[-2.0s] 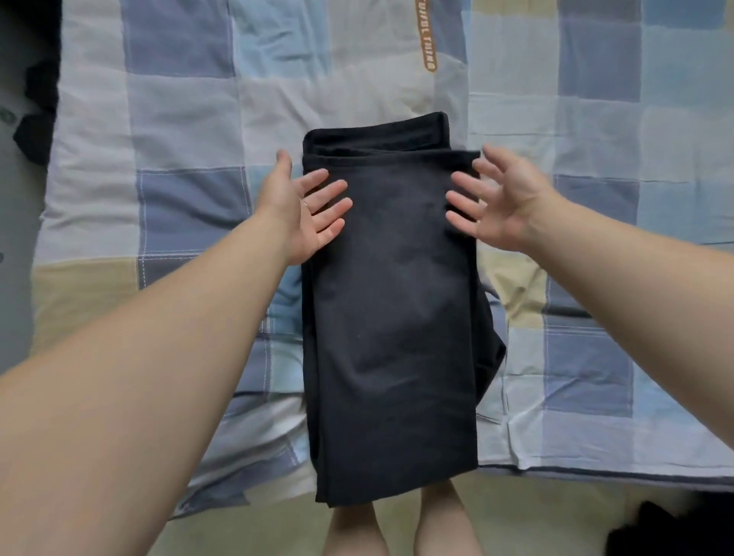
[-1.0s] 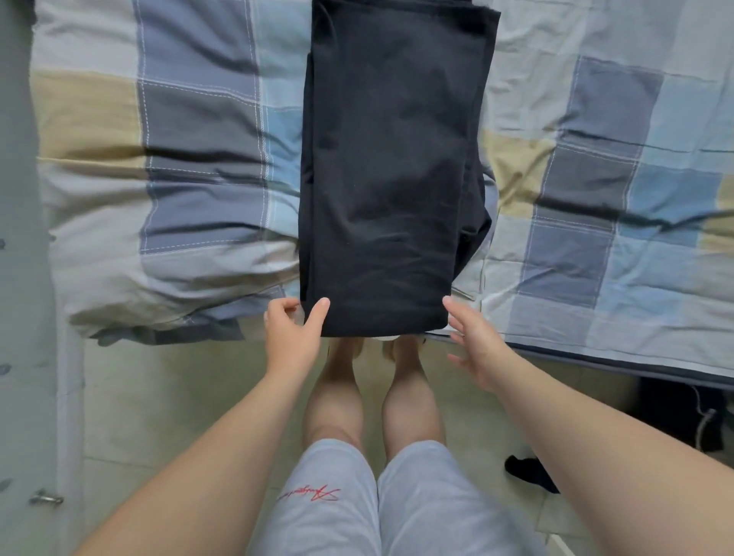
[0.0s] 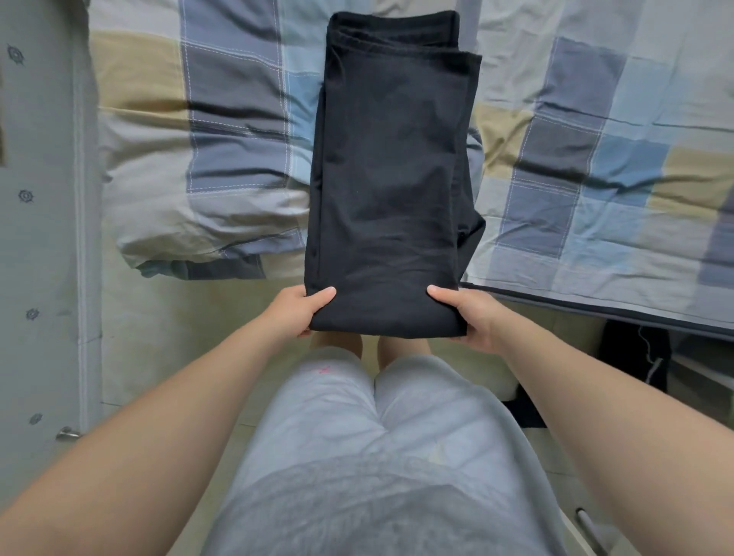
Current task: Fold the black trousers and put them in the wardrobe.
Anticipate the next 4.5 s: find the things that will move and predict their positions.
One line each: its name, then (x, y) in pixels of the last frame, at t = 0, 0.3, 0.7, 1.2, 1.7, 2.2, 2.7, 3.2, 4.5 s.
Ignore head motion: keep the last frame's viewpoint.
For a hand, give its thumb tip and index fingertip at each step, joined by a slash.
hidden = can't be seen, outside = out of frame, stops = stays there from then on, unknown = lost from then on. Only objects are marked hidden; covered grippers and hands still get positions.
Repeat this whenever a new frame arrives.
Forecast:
black trousers: (393, 183) (395, 188) (403, 124) (408, 114) (406, 116) (410, 124) (428, 193) (484, 281) outside
left hand: (334, 288)/(332, 298) (335, 283)/(329, 296) (328, 123)/(330, 130) (391, 85)/(387, 78) (389, 111)/(337, 60) (383, 106)/(357, 118) (392, 162)/(391, 187) (452, 218)/(429, 242) outside
right hand: (424, 292)/(425, 295) (442, 281)/(439, 282) (490, 127)/(478, 126) (426, 90)/(436, 72) (447, 117)/(481, 84) (448, 112)/(453, 115) (479, 176)/(459, 198) (556, 301)/(525, 291) outside

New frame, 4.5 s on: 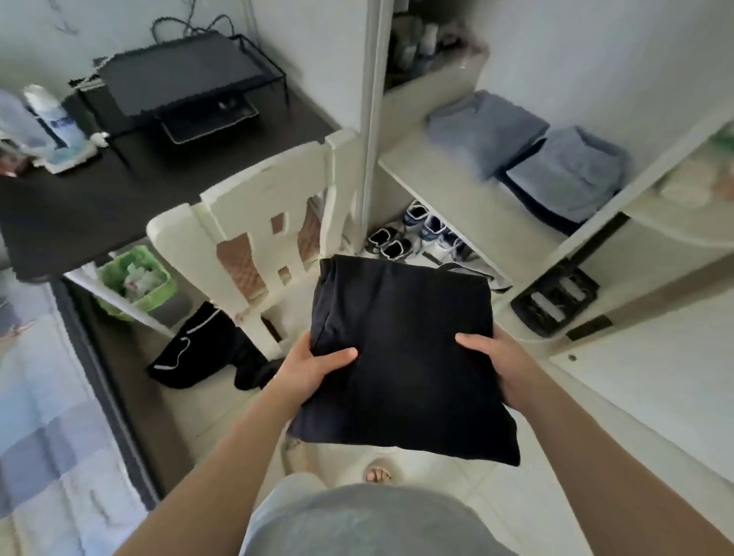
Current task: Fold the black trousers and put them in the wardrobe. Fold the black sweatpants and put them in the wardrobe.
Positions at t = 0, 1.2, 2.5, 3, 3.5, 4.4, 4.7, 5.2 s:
black trousers: (405, 358) (477, 152) (493, 114) (484, 117) (479, 128) (482, 122) stops
left hand: (359, 351)/(339, 328) (453, 118)/(438, 115) (474, 95)/(469, 76) (477, 106)/(481, 94) (481, 113)/(480, 100) (463, 124)/(457, 121) (456, 98)/(447, 87) (396, 182)/(382, 161)
right hand: (452, 342)/(449, 318) (504, 144)/(524, 139) (502, 117)/(538, 110) (487, 115)/(506, 103) (486, 123)/(502, 119) (472, 127)/(487, 119) (456, 123)/(469, 113) (410, 193)/(413, 170)

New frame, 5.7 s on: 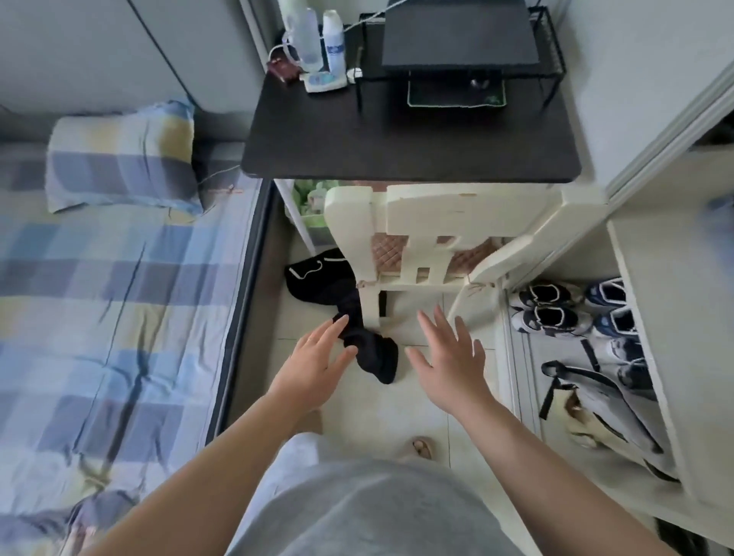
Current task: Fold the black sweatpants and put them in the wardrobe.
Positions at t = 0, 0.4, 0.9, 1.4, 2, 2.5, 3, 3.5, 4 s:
black sweatpants with white drawstring: (338, 300) (338, 300) (338, 300) (338, 300) (333, 299) (265, 273) (5, 182) outside outside
left hand: (353, 345)/(346, 316) (268, 337)/(271, 317) (297, 351)/(298, 334) (335, 346)/(341, 325) (328, 329)/(335, 322) (232, 257)/(238, 245) outside outside outside
right hand: (411, 343)/(419, 310) (324, 347)/(335, 322) (331, 371)/(341, 352) (350, 359)/(362, 331) (356, 341)/(354, 332) (263, 264)/(260, 247) outside outside outside

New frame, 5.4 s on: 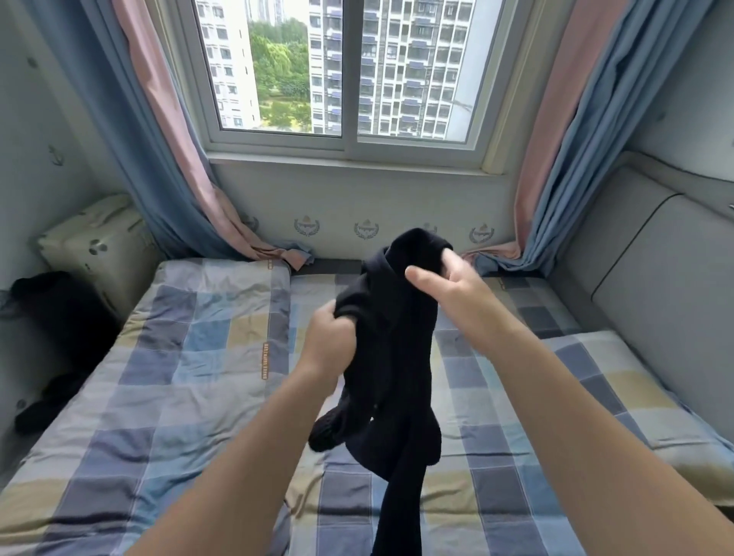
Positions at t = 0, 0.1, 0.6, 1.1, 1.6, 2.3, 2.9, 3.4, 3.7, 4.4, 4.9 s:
black sweatpants with white drawstring: (390, 367) (384, 375) (351, 410) (407, 431) (365, 463) (383, 488) (368, 481) (370, 458) (363, 410) (376, 157) outside
left hand: (355, 316)/(373, 310) (345, 281)/(360, 278) (325, 273)/(331, 280) (405, 355)/(398, 335) (389, 404)/(390, 393) (298, 421)/(313, 413) (277, 405)/(284, 398) (284, 367)/(287, 364) (290, 313)/(285, 308) outside outside
right hand: (404, 271)/(418, 249) (395, 301)/(427, 255) (396, 353)/(391, 360) (418, 283)/(409, 284) (386, 343)/(388, 339) (434, 421)/(443, 409) (510, 415)/(501, 407) (470, 369)/(471, 366) (482, 312)/(479, 299) outside outside

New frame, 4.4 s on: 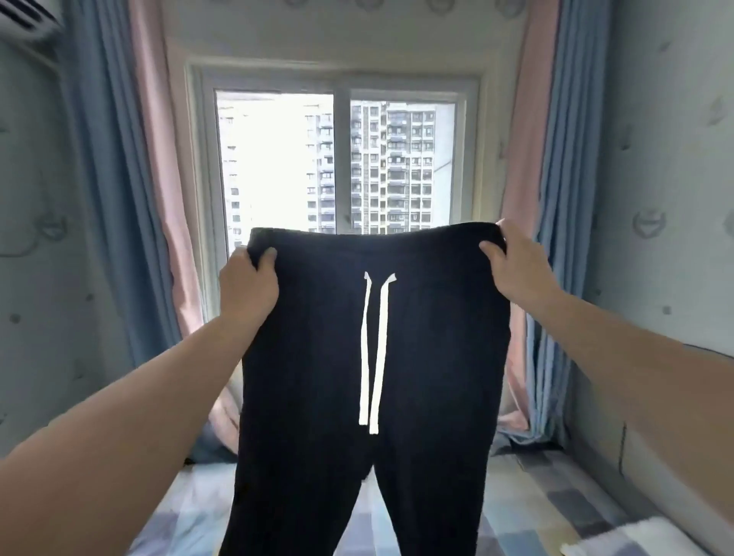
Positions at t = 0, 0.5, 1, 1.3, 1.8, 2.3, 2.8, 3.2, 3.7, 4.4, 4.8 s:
black sweatpants with white drawstring: (373, 395) (382, 306) (389, 283) (392, 290) (342, 301) (236, 379) (227, 467) outside outside outside outside
left hand: (266, 248)/(259, 256) (278, 154)/(275, 158) (391, 132)/(388, 115) (349, 158)/(351, 133) (205, 58)/(224, 32) unknown
right hand: (485, 238)/(491, 242) (455, 122)/(463, 131) (376, 109)/(383, 98) (393, 84)/(387, 90) (381, 88)/(352, 157) unknown

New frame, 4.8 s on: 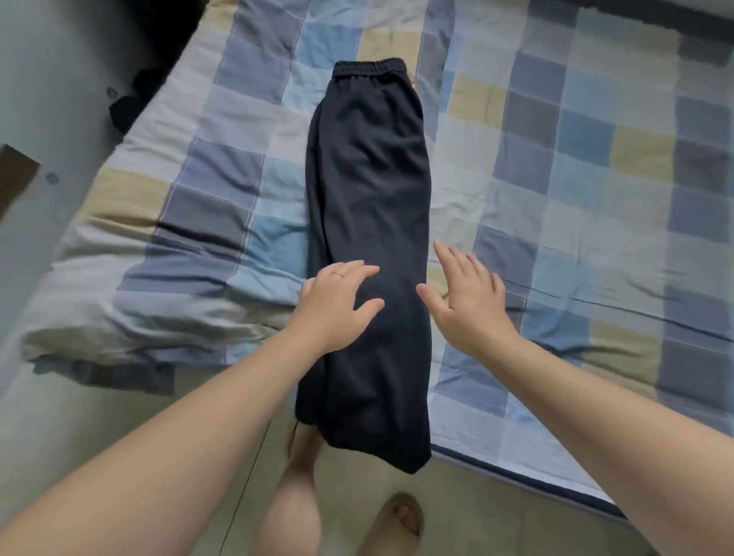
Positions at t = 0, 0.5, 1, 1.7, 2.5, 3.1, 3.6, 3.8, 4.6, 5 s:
black sweatpants with white drawstring: (370, 258) (370, 258) (372, 315) (375, 319) (377, 369) (351, 352) (325, 484) (328, 484) (352, 328) (352, 341)
left hand: (380, 295)/(375, 261) (349, 453)/(339, 412) (346, 412)/(330, 412) (312, 409)/(297, 412) (300, 533)/(302, 530) outside outside outside (245, 327)/(250, 343) (317, 211)/(326, 217)
right hand: (422, 281)/(439, 239) (412, 429)/(422, 388) (404, 423)/(418, 400) (385, 420)/(403, 411) (394, 544)/(401, 528) outside outside outside (432, 361)/(433, 370) (420, 230)/(419, 231)

